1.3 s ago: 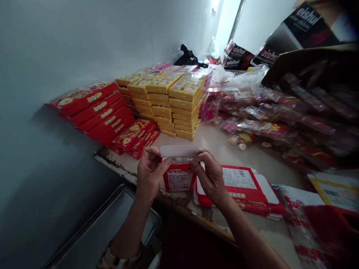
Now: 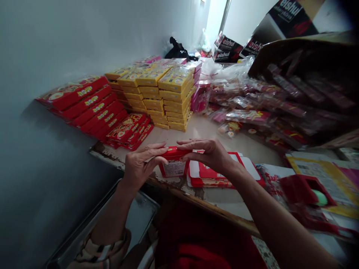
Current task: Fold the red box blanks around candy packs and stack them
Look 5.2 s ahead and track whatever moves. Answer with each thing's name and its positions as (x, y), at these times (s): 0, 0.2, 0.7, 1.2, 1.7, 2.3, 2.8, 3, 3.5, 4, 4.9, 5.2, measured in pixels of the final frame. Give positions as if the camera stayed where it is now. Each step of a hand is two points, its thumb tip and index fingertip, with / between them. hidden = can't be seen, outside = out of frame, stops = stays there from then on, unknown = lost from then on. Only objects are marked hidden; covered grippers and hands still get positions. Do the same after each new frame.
red candy box: (174, 162) (171, 163) (197, 196) (233, 234) (248, 248) (256, 263) (188, 187) (129, 119) (126, 121) stops
red candy box: (222, 167) (222, 167) (222, 167) (222, 167) (222, 167) (222, 167) (222, 167) (222, 167) (222, 167) (228, 158) (225, 162) (224, 159)
left hand: (167, 160)/(168, 152) (170, 165)/(169, 154) (200, 168)/(196, 166) (249, 204)/(241, 206) (275, 221)/(261, 221) outside/(294, 247) (183, 195)/(199, 184) (115, 135)/(122, 128) (188, 151)/(189, 143) (242, 160)/(235, 153) (242, 161)/(233, 157) (245, 156)/(230, 152)
right hand: (184, 158)/(177, 147) (186, 158)/(175, 152) outside outside/(358, 229) (350, 243)/(358, 257) (309, 255)/(318, 265) unknown

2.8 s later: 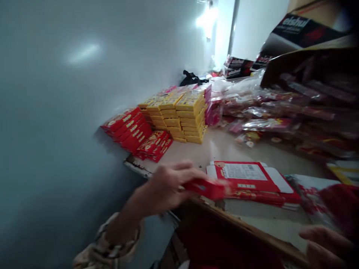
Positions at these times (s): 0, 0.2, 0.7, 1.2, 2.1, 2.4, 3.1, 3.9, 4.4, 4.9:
red candy box: (203, 188) (154, 135) (148, 137) stops
red candy box: (247, 176) (247, 176) (247, 176) (249, 165) (248, 171) (246, 168) (269, 242) (278, 242) (280, 246) (282, 230)
left hand: (197, 189)/(210, 180) (145, 147)/(149, 141) (203, 160)/(205, 152) (260, 167)/(252, 161) (263, 170)/(254, 166) (266, 165)/(249, 161) (246, 190)/(238, 180) (270, 197)/(265, 199) (277, 213)/(265, 205) (289, 197)/(281, 196)

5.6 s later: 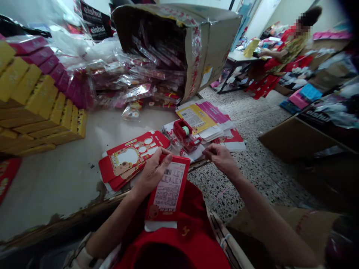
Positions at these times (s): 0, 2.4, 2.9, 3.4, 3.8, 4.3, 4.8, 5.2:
red candy box: (168, 188) (42, 169) (65, 159) (29, 186) (2, 203) outside outside outside
clear candy pack: hidden outside (34, 124) outside hidden hidden hidden hidden
left hand: (172, 153)/(171, 158) (79, 183)/(22, 143) (100, 159)/(24, 140) (51, 180)/(28, 163) outside outside outside outside
right hand: (199, 150)/(204, 154) outside/(20, 93) (43, 137)/(48, 122) outside outside/(2, 153) outside/(16, 180) outside outside

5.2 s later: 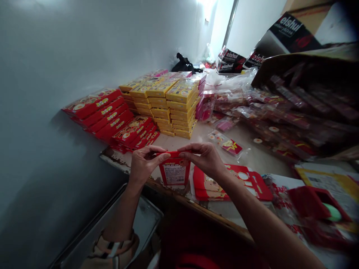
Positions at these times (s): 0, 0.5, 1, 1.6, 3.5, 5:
red candy box: (174, 170) (172, 169) (204, 197) (269, 264) (130, 127) (139, 126)
red candy box: (233, 182) (233, 182) (233, 182) (233, 182) (233, 182) (241, 191)
left hand: (170, 155)/(165, 151) (168, 169)/(166, 158) (209, 176)/(199, 167) (272, 225)/(267, 223) (115, 138)/(123, 131) (231, 204)/(225, 206)
right hand: (180, 154)/(178, 152) (185, 163)/(178, 158) outside outside (232, 228)/(226, 230) (252, 171)/(237, 159)

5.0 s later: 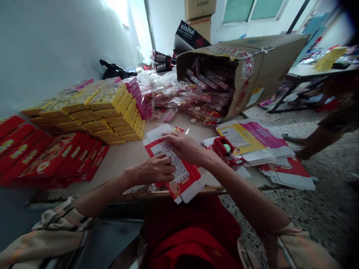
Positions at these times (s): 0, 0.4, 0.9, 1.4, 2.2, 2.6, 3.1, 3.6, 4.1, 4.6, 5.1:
red candy box: (174, 164) (158, 207) (175, 208) (192, 209) (182, 200) (187, 193) (195, 185) (198, 188) (188, 173) (195, 184) (209, 192)
left hand: (170, 178)/(167, 182) (150, 191)/(158, 194) unknown
right hand: (172, 146)/(160, 143) (169, 198)/(175, 199) unknown

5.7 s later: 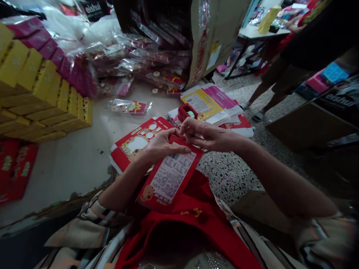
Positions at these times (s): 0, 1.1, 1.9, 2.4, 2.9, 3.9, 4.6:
red candy box: (171, 173) (81, 163) (97, 155) (107, 141) (63, 154) (23, 171) (34, 174)
clear candy pack: (129, 107) hidden (88, 83) (106, 98) (39, 134) hidden hidden
left hand: (192, 149)/(186, 139) (61, 171)/(56, 162) (120, 173)/(73, 133) (131, 155)/(83, 129) (70, 155)/(66, 140) outside (5, 166)/(2, 164)

